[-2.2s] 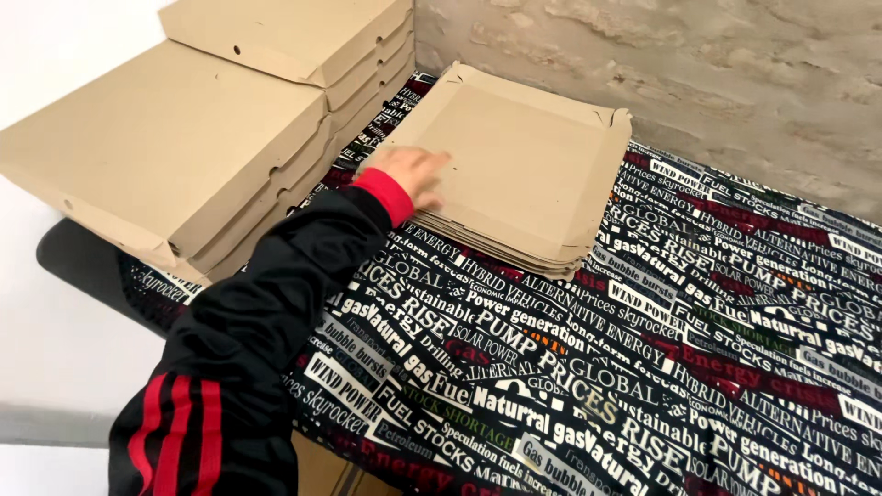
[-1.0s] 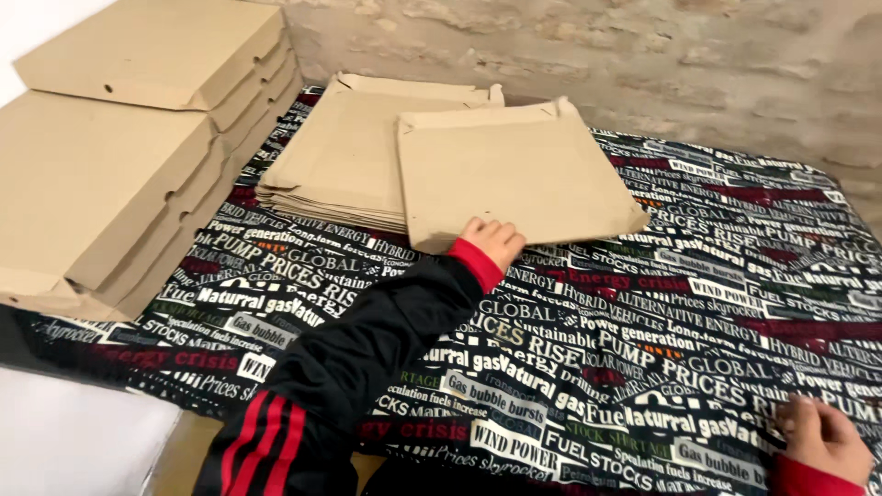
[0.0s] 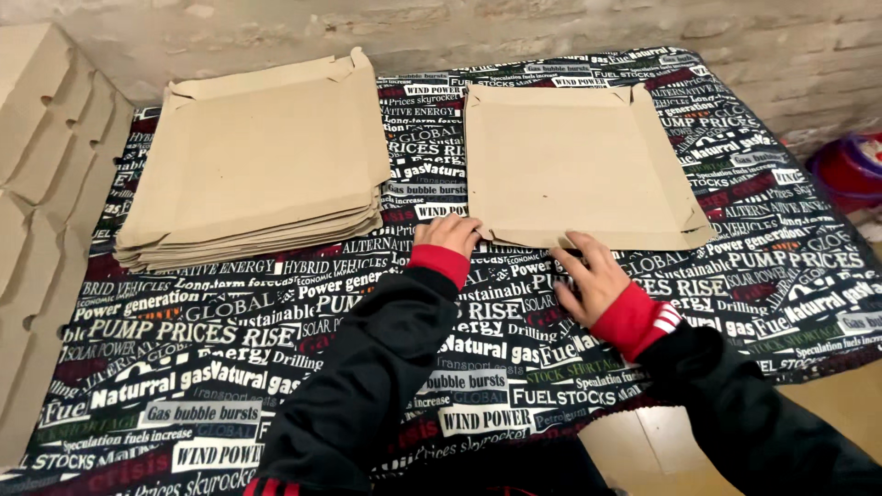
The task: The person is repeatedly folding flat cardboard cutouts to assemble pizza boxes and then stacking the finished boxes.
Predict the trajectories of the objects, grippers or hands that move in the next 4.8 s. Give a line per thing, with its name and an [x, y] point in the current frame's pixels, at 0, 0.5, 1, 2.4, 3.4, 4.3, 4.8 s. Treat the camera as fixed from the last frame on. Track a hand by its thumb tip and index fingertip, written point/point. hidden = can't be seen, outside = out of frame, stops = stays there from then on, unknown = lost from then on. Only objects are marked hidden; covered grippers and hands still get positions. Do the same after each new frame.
brown cardboard pizza box cutout: [572, 165] [566, 164] [565, 165] [582, 159] [532, 176] [562, 144] [567, 151]
left hand: [476, 233]/[475, 221] [475, 233]/[477, 227] [473, 232]/[475, 227] [504, 218]/[513, 216] [433, 200]/[431, 165] [428, 194]/[428, 173] [439, 195]/[436, 179]
right hand: [559, 282]/[554, 250] [521, 266]/[513, 244] [517, 271]/[514, 242] [550, 222]/[542, 216] [544, 248]/[534, 256] [609, 234]/[600, 209] [569, 210]/[559, 201]

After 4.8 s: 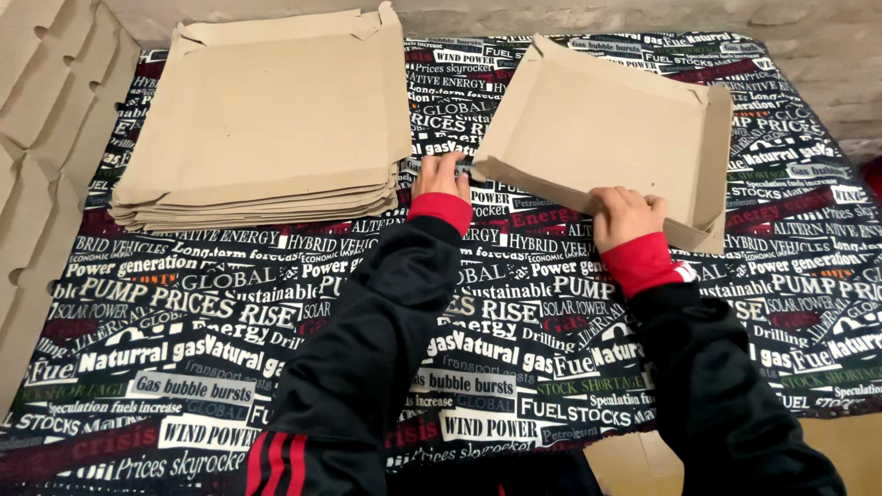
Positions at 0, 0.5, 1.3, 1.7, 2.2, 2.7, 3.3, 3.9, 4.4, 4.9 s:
left hand: [462, 176]/[461, 158] [493, 189]/[490, 188] [516, 187]/[509, 187] [531, 190]/[519, 173] [483, 192]/[493, 184] [500, 197]/[500, 195] [511, 192]/[508, 188] [486, 177]/[483, 173] [460, 154]/[453, 163] [457, 155]/[450, 164]
right hand: [603, 207]/[594, 196] [574, 225]/[562, 201] [569, 234]/[564, 197] [569, 235]/[564, 198] [581, 221]/[568, 211] [578, 211]/[584, 212] [572, 213]/[576, 214] [528, 232]/[544, 193] [627, 197]/[636, 201] [620, 228]/[615, 208]

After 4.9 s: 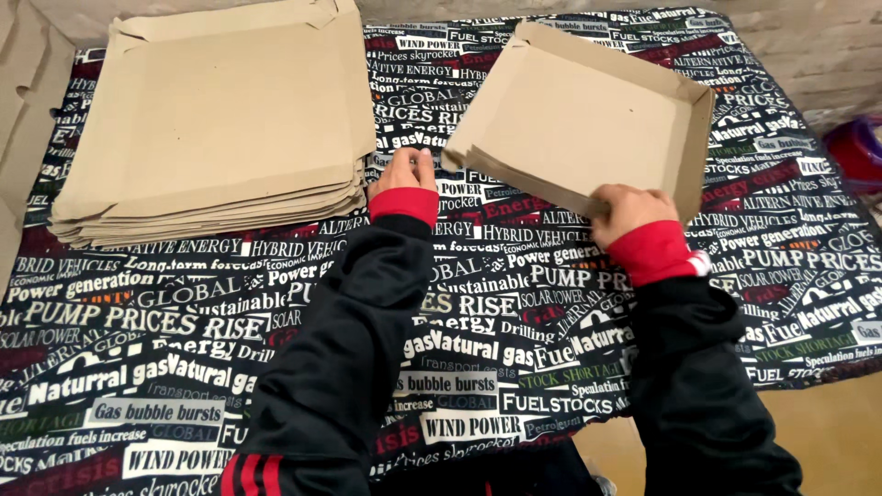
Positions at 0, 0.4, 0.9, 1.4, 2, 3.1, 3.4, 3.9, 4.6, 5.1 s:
brown cardboard pizza box cutout: [586, 127] [595, 139] [600, 142] [600, 139] [601, 139] [606, 139] [601, 140] [555, 118] [602, 107] [594, 127]
left hand: [425, 149]/[419, 159] [447, 176]/[449, 174] [465, 175]/[463, 174] [463, 176]/[461, 173] [485, 191]/[497, 180] [495, 186]/[492, 185] [460, 169]/[459, 159] [420, 164]/[414, 146] [425, 168]/[425, 153] [450, 173]/[454, 167]
right hand: [596, 215]/[590, 196] [541, 229]/[539, 192] [533, 233]/[532, 190] [531, 237]/[531, 191] [529, 235]/[532, 192] [532, 232]/[525, 199] [540, 208]/[530, 181] [644, 198]/[627, 193] [639, 200]/[643, 189] [578, 206]/[575, 200]

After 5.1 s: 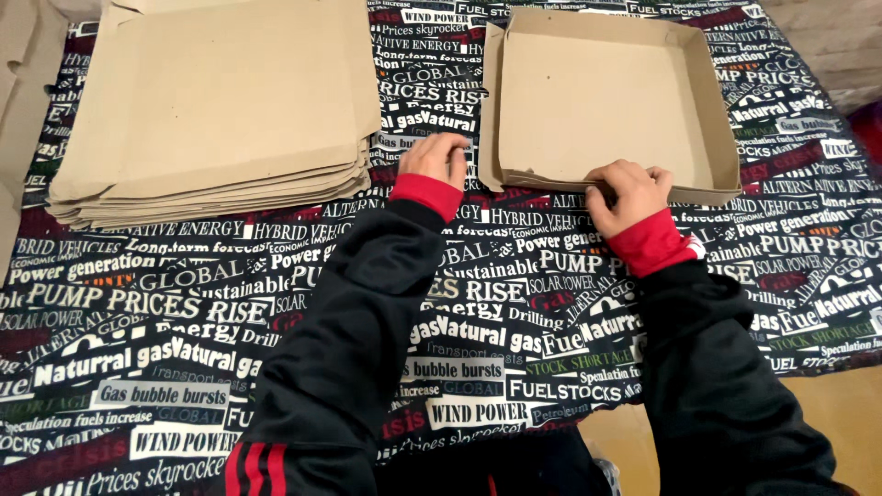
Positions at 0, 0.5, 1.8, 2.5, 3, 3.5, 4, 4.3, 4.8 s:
brown cardboard pizza box cutout: [609, 103] [607, 103] [612, 101] [613, 104] [615, 106] [614, 109] [618, 106] [624, 97] [670, 92]
left hand: [456, 152]/[461, 146] [484, 172]/[486, 167] [519, 170]/[521, 166] [491, 176]/[494, 171] [515, 173]/[509, 167] [502, 164]/[498, 157] [507, 175]/[502, 150] [510, 177]/[505, 156] [544, 190]/[528, 138]
right hand: [589, 188]/[587, 181] [557, 204]/[551, 174] [556, 204]/[553, 171] [562, 191]/[565, 188] [559, 180]/[565, 184] [558, 181]/[555, 171] [535, 174]/[528, 166] [555, 115]/[562, 98] [850, 46]/[854, 46]

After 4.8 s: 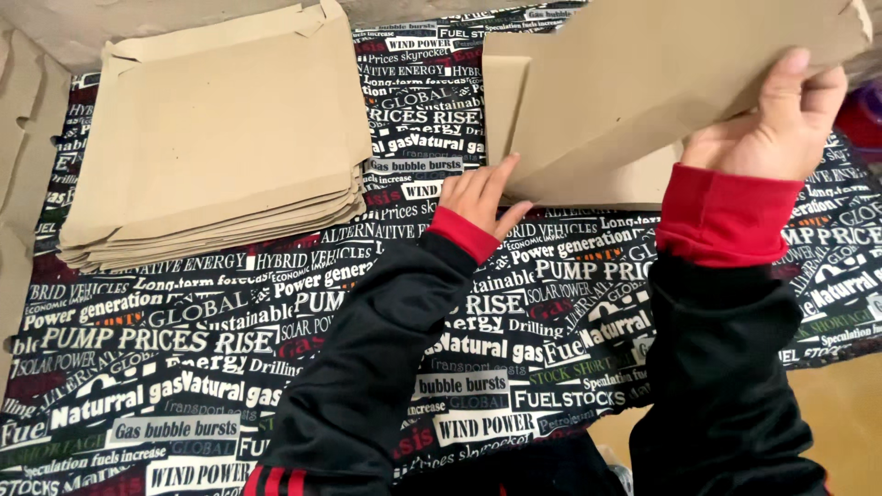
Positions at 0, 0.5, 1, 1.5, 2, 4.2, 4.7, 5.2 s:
brown cardboard pizza box cutout: [641, 107] [665, 122] [621, 126] [606, 118] [598, 119] outside outside hidden
left hand: [533, 206]/[513, 157] [510, 196]/[505, 166] [498, 186]/[488, 154] [498, 176]/[492, 154] [515, 199]/[501, 171] outside outside outside
right hand: [799, 60]/[804, 58] [873, 136]/[870, 104] [752, 191]/[747, 176] [710, 177]/[688, 199] [704, 193]/[716, 176] unknown

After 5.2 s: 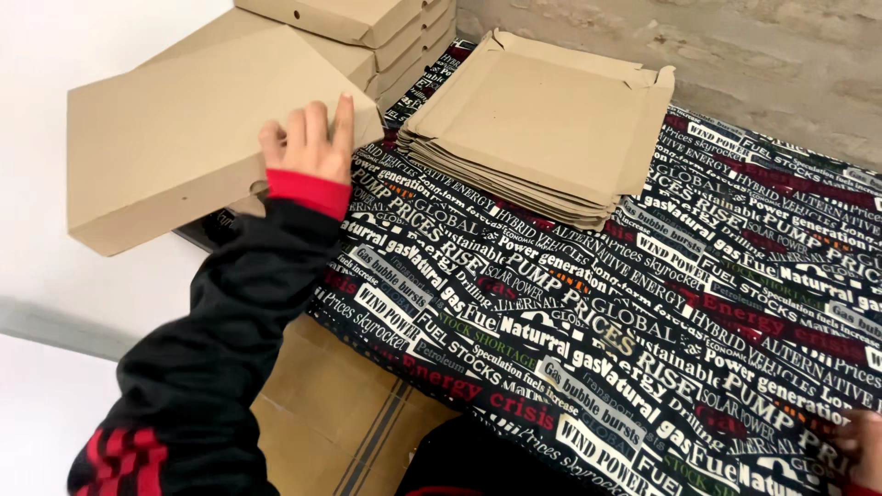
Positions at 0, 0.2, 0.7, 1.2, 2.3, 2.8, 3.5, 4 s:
brown cardboard pizza box cutout: [214, 135] [226, 101] [230, 73] [226, 70] [303, 72] stops
flat brown cardboard cutout: [544, 117] [544, 117] [544, 117] [544, 117] [548, 110] [685, 187] [817, 258] [813, 255]
left hand: [331, 124]/[346, 99] [351, 87]/[359, 64] [364, 109]/[378, 80] [320, 128]/[324, 113] [503, 168]/[518, 161] [654, 257]/[677, 262] [704, 312]/[719, 304] [656, 307]/[668, 263]

